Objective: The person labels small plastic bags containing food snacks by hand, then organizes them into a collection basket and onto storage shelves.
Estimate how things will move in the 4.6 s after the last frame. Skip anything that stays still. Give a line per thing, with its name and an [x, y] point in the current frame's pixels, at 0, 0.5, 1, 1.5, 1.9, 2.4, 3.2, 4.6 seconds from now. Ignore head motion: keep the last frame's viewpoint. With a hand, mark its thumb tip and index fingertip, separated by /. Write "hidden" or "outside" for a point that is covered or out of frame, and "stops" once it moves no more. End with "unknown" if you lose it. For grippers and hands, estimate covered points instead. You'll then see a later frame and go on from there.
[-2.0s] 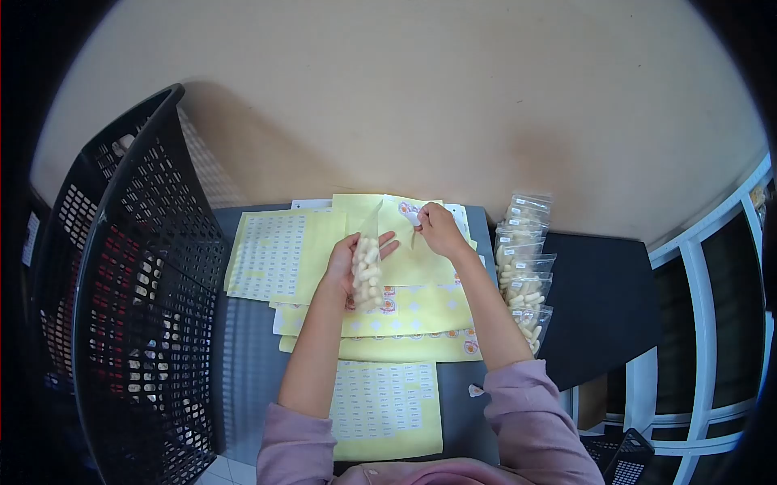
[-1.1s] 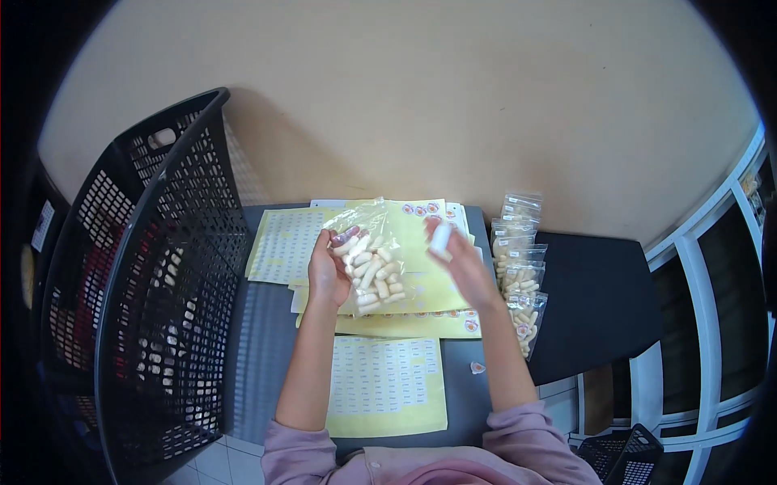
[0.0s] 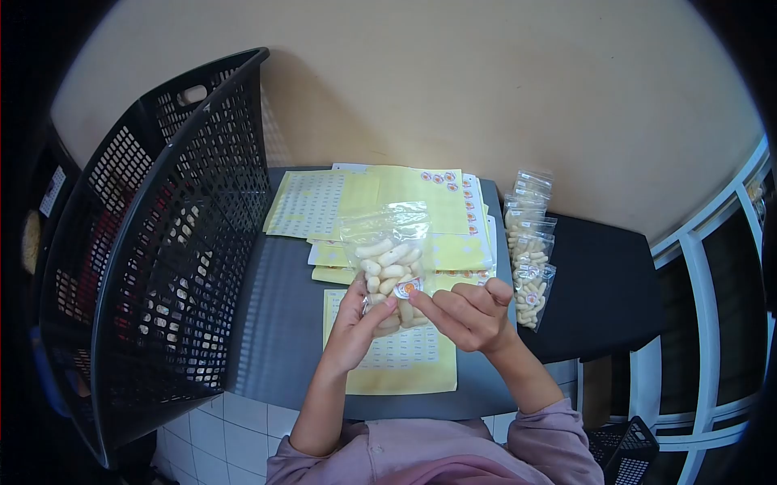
clear zip bag of white snacks: [390, 269] [392, 270] [403, 276] [404, 285] [337, 330] [275, 343] [371, 323] [398, 302]
round logo sticker: [408, 289] [406, 290] [411, 290] [414, 304] [351, 339] [281, 355] [363, 318] [404, 309]
left hand: [391, 299]/[385, 262] [397, 303]/[392, 268] [406, 300]/[401, 271] [412, 314]/[403, 285] [347, 352]/[332, 327] [292, 364]/[280, 338] [351, 318]/[383, 315] [393, 317]/[396, 295]
right hand: [433, 306]/[417, 293] [425, 304]/[413, 286] [420, 323]/[415, 286] [431, 337]/[422, 292] [386, 373]/[370, 346] [432, 306]/[430, 292] [451, 343]/[460, 331] [465, 333]/[467, 331]

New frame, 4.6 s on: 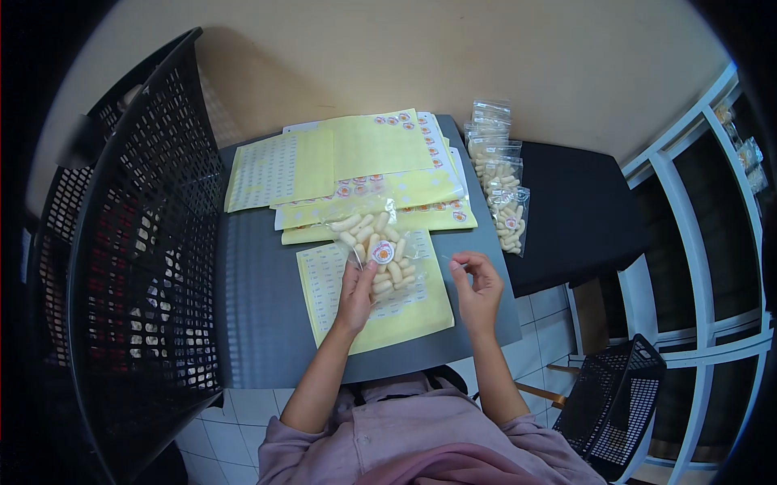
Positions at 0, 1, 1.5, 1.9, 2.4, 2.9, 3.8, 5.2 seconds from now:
clear zip bag of white snacks: [375, 246] [443, 264] [467, 265] [511, 247] [500, 236] [567, 217] [559, 124] hidden
clear zip bag of white snacks: [510, 221] [510, 221] [510, 221] [510, 221] [505, 220] [531, 209] [541, 119] hidden
round logo sticker: [382, 252] hidden hidden [484, 273] [485, 252] [530, 252] [528, 146] hidden
small white printed label: [456, 262] [417, 250] [439, 246] [450, 225] [449, 215] [509, 222] [516, 119] hidden
left hand: [372, 262]/[371, 240] [431, 308]/[405, 246] [446, 311]/[426, 251] [480, 283]/[446, 226] [486, 262]/[448, 220] [525, 242]/[520, 213] [472, 216]/[428, 187] unknown
right hand: [451, 264]/[453, 260] [420, 254]/[458, 210] [438, 258]/[480, 215] [490, 285]/[497, 244] [507, 229]/[531, 216] [536, 242]/[539, 224] [528, 153]/[535, 139] unknown

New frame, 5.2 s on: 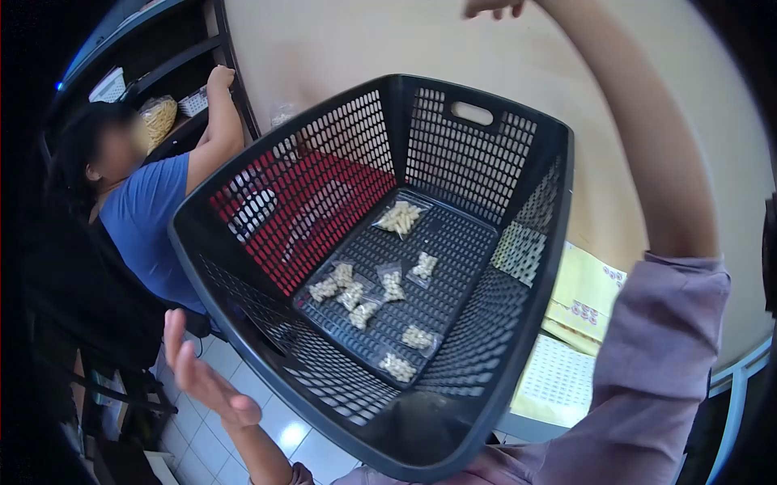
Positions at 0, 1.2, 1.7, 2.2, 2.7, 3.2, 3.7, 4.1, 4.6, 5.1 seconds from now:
clear zip bag of white snacks: [399, 217] [383, 164] [507, 223] [620, 295] [591, 376] [593, 397] [590, 397] [586, 403] [585, 407] [588, 399]
large black perforated basket: [382, 267] [361, 258] [390, 268] [369, 227] stops
left hand: [236, 401]/[192, 338] [269, 372]/[258, 344] [259, 380]/[229, 300] [603, 430]/[574, 365] [620, 361]/[622, 356] [630, 374]/[630, 363] [629, 376]/[631, 359] [624, 380]/[623, 368] [623, 383]/[621, 368] [621, 385]/[618, 363]
right hand: [468, 1]/outside [392, 179]/[394, 175] outside [633, 324]/[638, 315] [630, 385]/[636, 366] [635, 373]/[637, 367] [631, 377]/[633, 372] [626, 381]/[628, 377] stops

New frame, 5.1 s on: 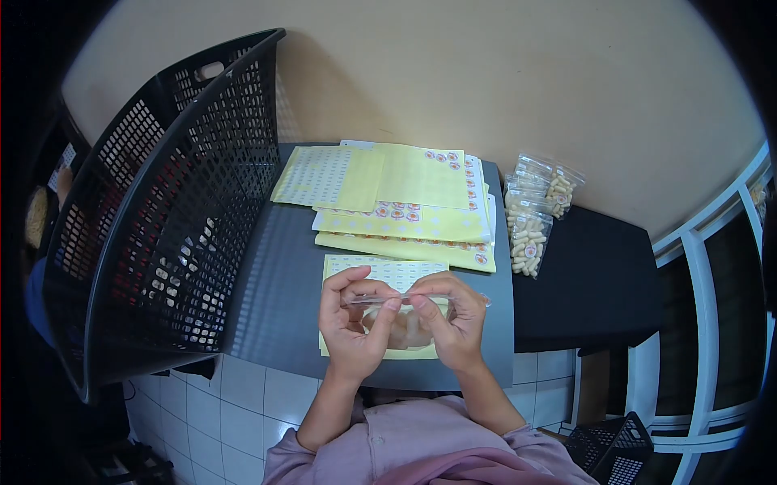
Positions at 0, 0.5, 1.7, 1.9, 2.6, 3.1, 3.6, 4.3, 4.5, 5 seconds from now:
clear zip bag of white snacks: [407, 323] [402, 314] [346, 289] [366, 286] [374, 288] [398, 304] [391, 303] [393, 310] [395, 311] [404, 303]
small white printed label: hidden hidden hidden hidden [443, 285] [443, 276] [374, 281] [379, 285] stops
left hand: [396, 302]/[364, 270] [386, 293]/[354, 258] [336, 285]/[360, 287] [352, 283]/[376, 289] [356, 285]/[380, 288] [391, 305]/[375, 276] [402, 317]/[377, 275] [405, 319]/[381, 278] [404, 318]/[380, 275] [398, 317]/[385, 284]
right hand: [411, 300]/[412, 294] [434, 286]/[418, 284] [454, 315]/[464, 307] [448, 299]/[456, 291] [442, 290]/[443, 284] [446, 283]/[452, 275] [383, 281]/[396, 252] [389, 280]/[405, 247] [391, 279]/[403, 249] [460, 171]/[463, 163]

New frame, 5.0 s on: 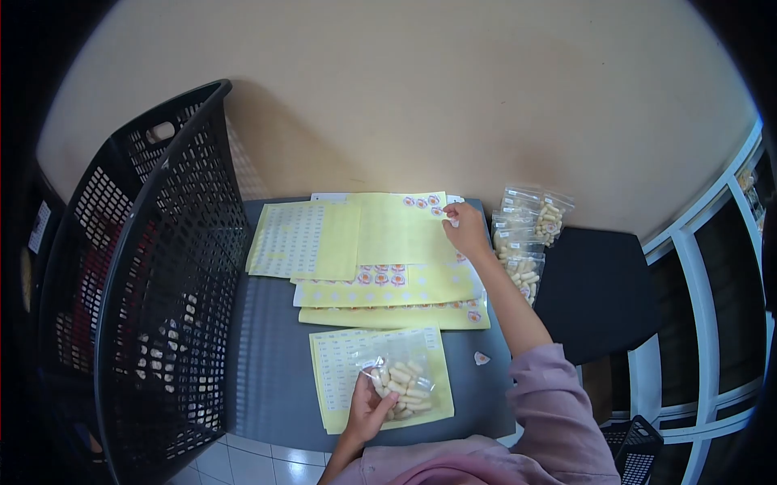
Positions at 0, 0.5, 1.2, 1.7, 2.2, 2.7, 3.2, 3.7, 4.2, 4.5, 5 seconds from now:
clear zip bag of white snacks: [401, 380] [378, 264] [395, 237] [398, 240] [402, 239] [410, 240] [441, 239] [425, 303] [427, 319] [430, 319] [453, 320]
round logo sticker: hidden hidden hidden [447, 195] [451, 188] [469, 185] [462, 241] [439, 316] [438, 331] [436, 329] [457, 331]
small white printed label: [374, 363] [348, 240] hidden hidden hidden hidden [410, 205] [384, 251] [386, 264] [386, 266] [403, 269]
left hand: [396, 395]/[378, 361] [353, 258]/[368, 247] [377, 229]/[393, 228] [382, 229]/[401, 228] [386, 226]/[405, 229] [395, 230]/[405, 232] [431, 239]/[428, 229] [415, 307]/[407, 276] [418, 322]/[407, 286] [427, 328]/[411, 288] [443, 319]/[433, 291]
right hand: [443, 220]/[446, 210] [435, 215]/[441, 208] [434, 202]/[435, 204] [448, 192]/[447, 193] [460, 185]/[459, 187] [475, 185]/[472, 186] [476, 246]/[477, 246] [458, 328]/[453, 320] [457, 341]/[451, 334] [452, 343]/[445, 333] [447, 379]/[457, 339]

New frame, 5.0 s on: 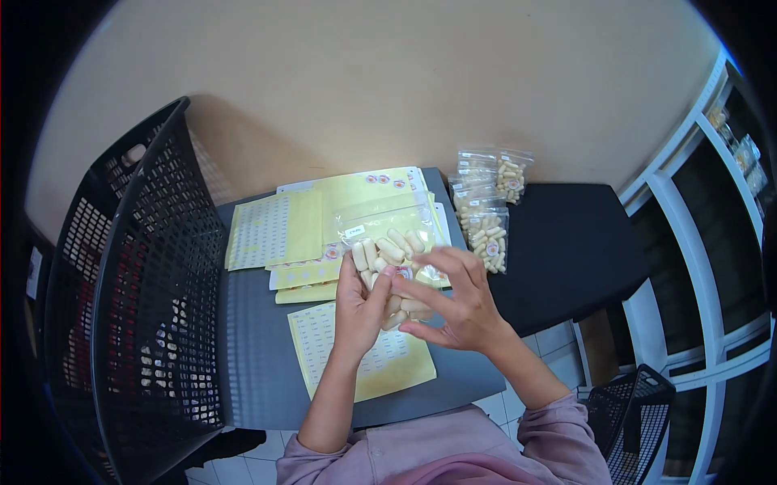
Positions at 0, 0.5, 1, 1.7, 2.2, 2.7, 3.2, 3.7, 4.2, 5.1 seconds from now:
clear zip bag of white snacks: [511, 177] [511, 177] [511, 177] [511, 177] [511, 177] [511, 177] [510, 177] [562, 236] [572, 242] [587, 244]
clear zip bag of white snacks: [392, 261] [431, 283] [516, 322] [621, 341] [595, 314] [583, 245] [592, 232] [592, 232] [592, 232] hidden
clear zip bag of white snacks: [487, 239] [487, 239] [487, 239] [487, 239] [487, 239] [487, 239] [490, 241] [489, 248] [537, 234] [563, 243]
round logo sticker: hidden hidden [512, 184] [512, 184] [512, 184] [512, 184] [509, 185] [564, 238] [572, 243] [588, 245]
round logo sticker: [403, 275] [435, 299] [519, 337] [625, 354] [600, 325] [586, 250] hidden hidden hidden hidden
small white printed label: [354, 232] [400, 244] [494, 284] [603, 317] [572, 298] [570, 227] [576, 222] hidden hidden hidden
left hand: [389, 265]/[378, 242] [433, 306]/[418, 260] [516, 346]/[514, 299] [625, 345]/[623, 331] [602, 317]/[598, 305] [529, 266]/[506, 250] [507, 257]/[481, 246] [509, 258]/[484, 253] [554, 253]/[528, 238] [574, 259]/[546, 239]
right hand: [402, 324]/[401, 280] [452, 303]/[466, 252] [525, 324]/[570, 287] [627, 358]/[651, 329] [602, 329]/[599, 321] [591, 251]/[594, 246] [519, 169]/[522, 163] [571, 222]/[568, 228] [584, 231]/[588, 223] [590, 248]/[596, 242]

